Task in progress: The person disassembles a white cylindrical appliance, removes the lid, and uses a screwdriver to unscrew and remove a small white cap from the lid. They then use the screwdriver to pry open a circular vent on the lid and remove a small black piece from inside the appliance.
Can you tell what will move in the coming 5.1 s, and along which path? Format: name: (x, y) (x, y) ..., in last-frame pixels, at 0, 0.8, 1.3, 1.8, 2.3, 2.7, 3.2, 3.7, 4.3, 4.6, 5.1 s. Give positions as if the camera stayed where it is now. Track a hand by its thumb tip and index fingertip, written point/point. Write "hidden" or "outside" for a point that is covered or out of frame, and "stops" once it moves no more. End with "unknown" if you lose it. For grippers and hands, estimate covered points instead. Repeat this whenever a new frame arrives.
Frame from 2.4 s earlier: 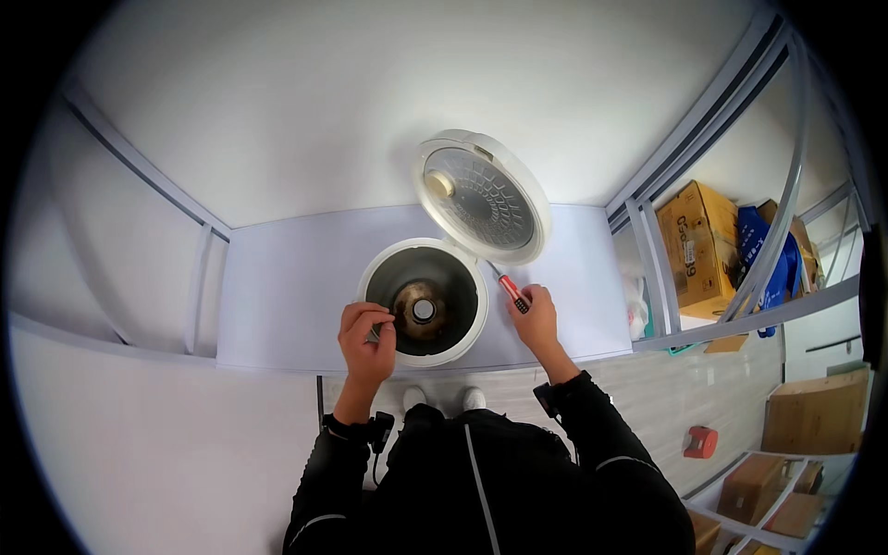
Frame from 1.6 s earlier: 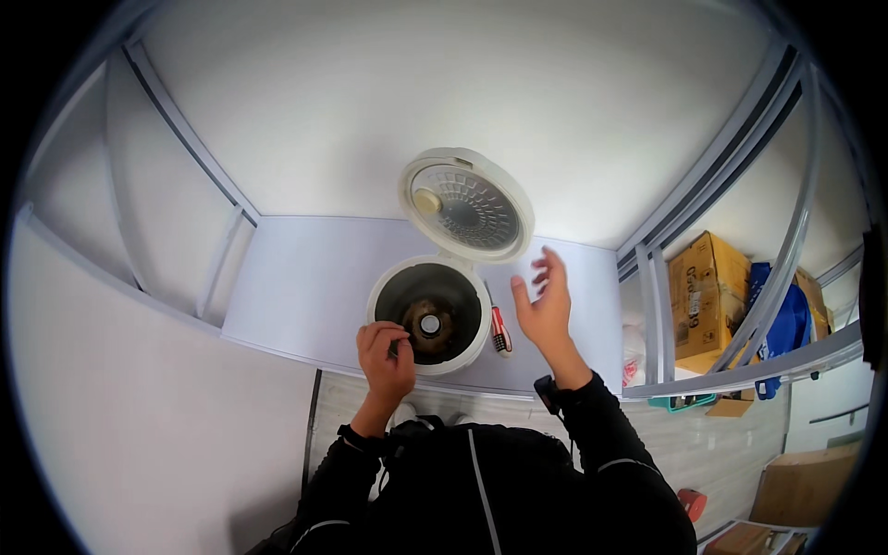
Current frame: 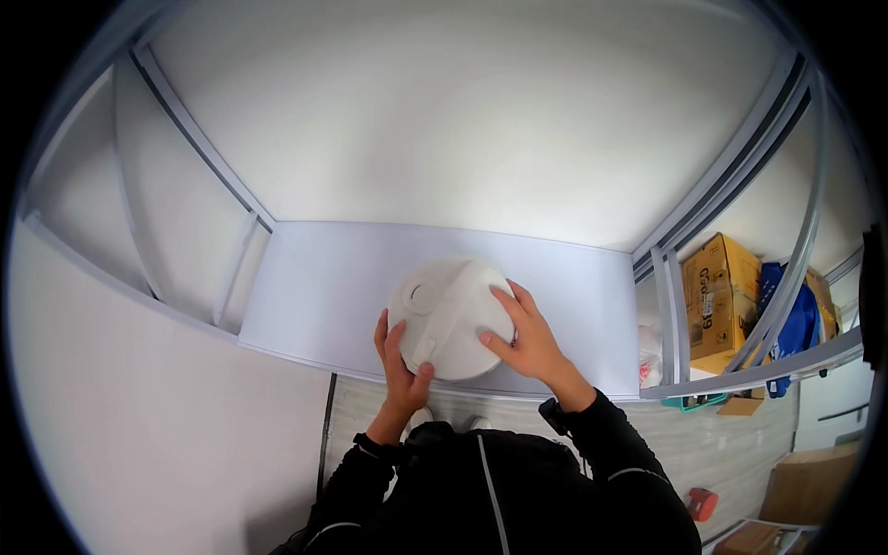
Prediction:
white rice cooker body: (447, 333) (430, 328) (423, 321) (418, 329) (418, 327) (420, 329) (420, 321) stops
round white cooker lid: (451, 316) (423, 309) (428, 309) (435, 315) (434, 314) (436, 309) (347, 291) (441, 321) (597, 325) (602, 328) (578, 347)
left hand: (431, 361)/(400, 320) (361, 305)/(363, 291) (466, 312)/(450, 284) (482, 322)/(453, 308) (478, 322)/(442, 309) (483, 327)/(450, 310) (302, 303)/(308, 276) (373, 287)/(418, 272) (522, 354)/(531, 325) (535, 354)/(538, 315) (516, 350)/(508, 337)
right hand: (480, 339)/(494, 288) (464, 366)/(480, 321) (463, 336)/(483, 279) (468, 353)/(480, 301) (461, 356)/(478, 305) (462, 355)/(478, 306) (463, 356)/(478, 304) (494, 337)/(501, 289) (627, 346)/(637, 325) (630, 358)/(645, 337) (611, 356)/(618, 339)

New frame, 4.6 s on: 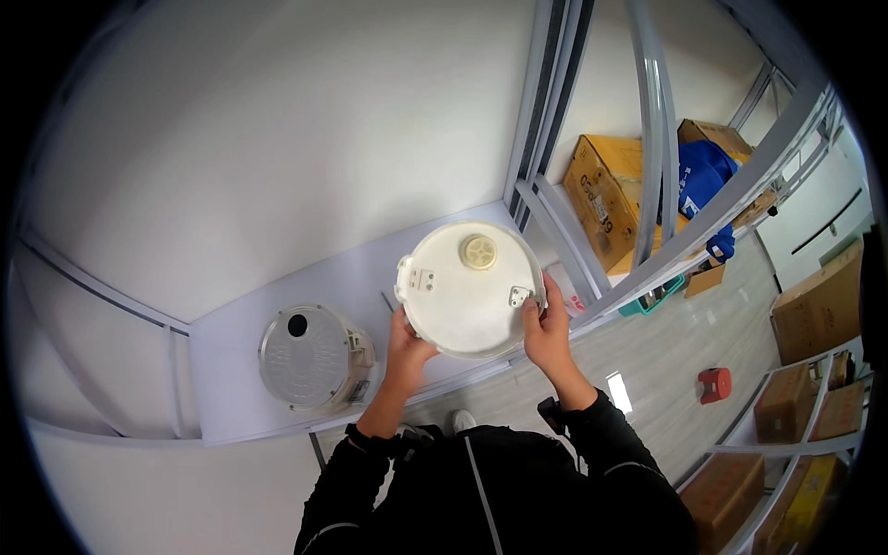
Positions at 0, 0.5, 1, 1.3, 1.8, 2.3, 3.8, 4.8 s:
round white cooker lid: (470, 289) (477, 312) (466, 314) (458, 311) (460, 323) (452, 329) (451, 332) (446, 343)
red-handled screwdriver: (387, 302) (387, 302) (396, 326) (392, 327) (408, 303) (426, 324) (424, 317) (426, 329)
small cream vent cap: (479, 251) (479, 251) (479, 251) (479, 251) (479, 251) (479, 251) (518, 303) (533, 294)
left hand: (433, 339)/(421, 302) (427, 341)/(415, 333) (412, 343)/(389, 331) (399, 343)/(377, 328) (421, 327)/(394, 308) (433, 340)/(414, 328) (431, 344)/(408, 328) (428, 353)/(407, 334)
right hand: (528, 300)/(535, 272) (522, 303)/(523, 284) (504, 298)/(511, 282) (491, 302)/(501, 280) (485, 353)/(507, 324) (492, 349)/(509, 347) (515, 315)/(517, 293) (470, 340)/(470, 334)

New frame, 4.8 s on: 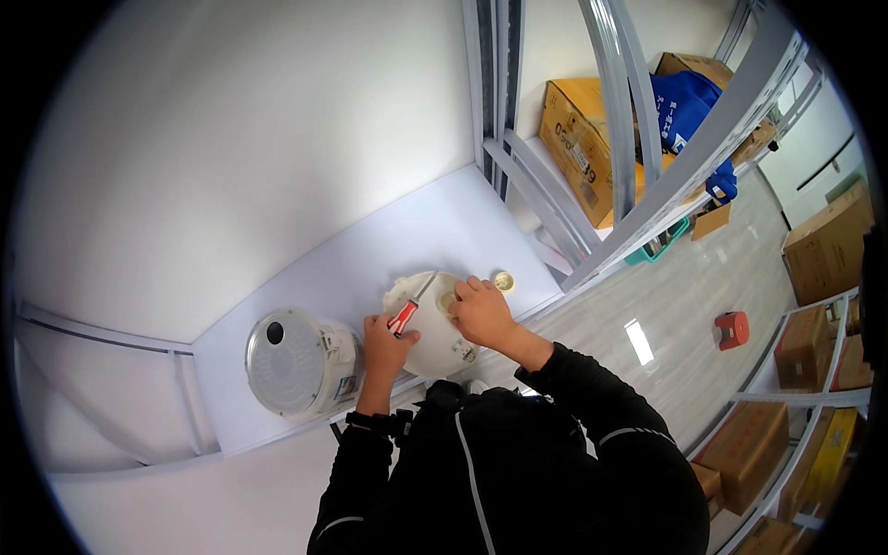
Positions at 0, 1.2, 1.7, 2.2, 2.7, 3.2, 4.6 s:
round white cooker lid: (430, 325) (433, 329) (435, 329) (443, 339) (443, 339) (444, 333) (437, 333)
red-handled screwdriver: (407, 314) (405, 319) (410, 318) (420, 312) (435, 321) (493, 274) (467, 279)
left hand: (417, 337)/(393, 319) (414, 342)/(391, 326) (416, 340)/(394, 325) (421, 326)/(403, 316) (443, 333)/(423, 305) (450, 344)/(432, 307) (460, 350)/(448, 306)
right hand: (457, 317)/(456, 311) (502, 304)/(502, 300) (491, 303)/(491, 289) (454, 334)/(440, 305) (450, 326)/(442, 312) (476, 284)/(487, 264) (455, 292)/(466, 270)

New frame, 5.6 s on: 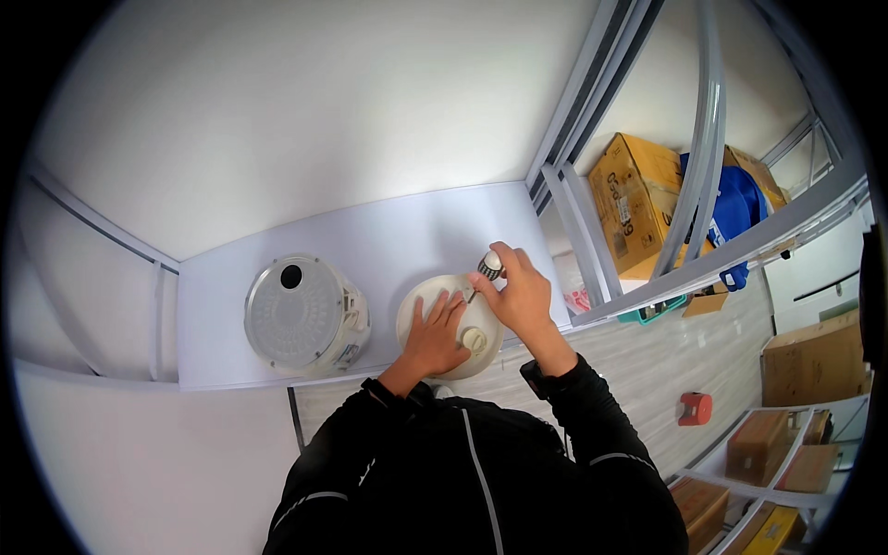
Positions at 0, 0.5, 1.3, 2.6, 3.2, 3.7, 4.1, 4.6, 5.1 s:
round white cooker lid: (450, 326) (451, 326) (452, 325) (450, 320) (450, 321) (449, 320) (444, 310) stops
red-handled screwdriver: (486, 273) (482, 286) (491, 293) (505, 300) (495, 297) (496, 296) (498, 302) (502, 300) (545, 300)
left hand: (462, 351)/(460, 304) (466, 349)/(463, 303) (468, 350)/(467, 304) (461, 349)/(467, 294) (481, 358)/(467, 294) (469, 354)/(464, 299) (457, 345)/(465, 304) stops
right hand: (474, 275)/(493, 246) (477, 279)/(493, 267) (491, 288)/(504, 274) (516, 305)/(521, 275) (502, 298)/(505, 273) (504, 304)/(509, 281) (505, 303)/(516, 283) (512, 305)/(519, 284) (557, 300)/(572, 284)

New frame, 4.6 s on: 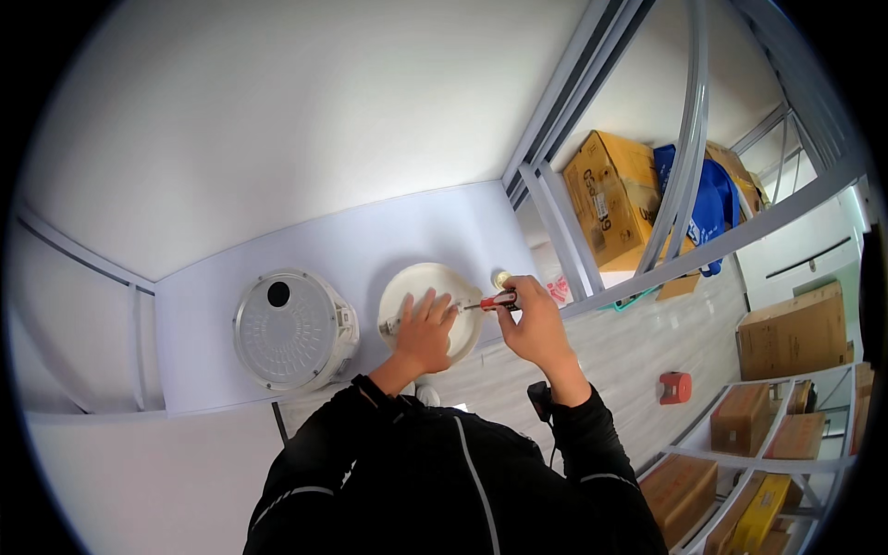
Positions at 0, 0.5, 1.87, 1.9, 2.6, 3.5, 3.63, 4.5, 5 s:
red-handled screwdriver: (491, 302) (532, 300) (551, 299) (551, 298) (542, 294) (485, 291) stops
left hand: (443, 351)/(452, 309) (445, 348)/(452, 307) (496, 306)/(496, 305) (495, 307)/(495, 306) (461, 299)/(455, 279) (457, 320)/(452, 296) stops
right hand: (502, 307)/(507, 286) (543, 298)/(557, 282) (558, 302)/(571, 284) (558, 302)/(570, 284) (550, 301)/(561, 283) (491, 299)/(500, 277) (491, 296)/(500, 276) (479, 298)/(493, 283) (489, 291)/(496, 282)

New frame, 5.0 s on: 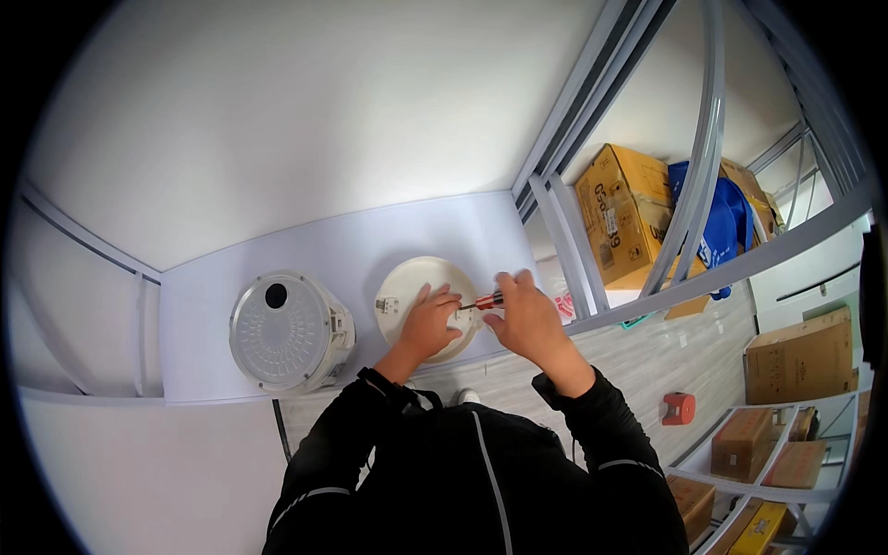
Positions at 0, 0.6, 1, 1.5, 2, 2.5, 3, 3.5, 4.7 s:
round white cooker lid: (427, 308) (428, 306) (429, 305) (430, 306) (428, 305) (431, 300) (431, 302) (447, 303) (441, 298)
red-handled screwdriver: (484, 301) (482, 304) (485, 304) (489, 303) (484, 304) (489, 300) (502, 283) (546, 301) (534, 295)
right hand: (489, 305)/(497, 296) (483, 310)/(491, 289) (487, 304)/(495, 286) (495, 307)/(499, 288) (500, 314)/(493, 291) (495, 306)/(498, 282) (499, 288)/(514, 264) (549, 310)/(562, 284) (537, 304)/(545, 277)

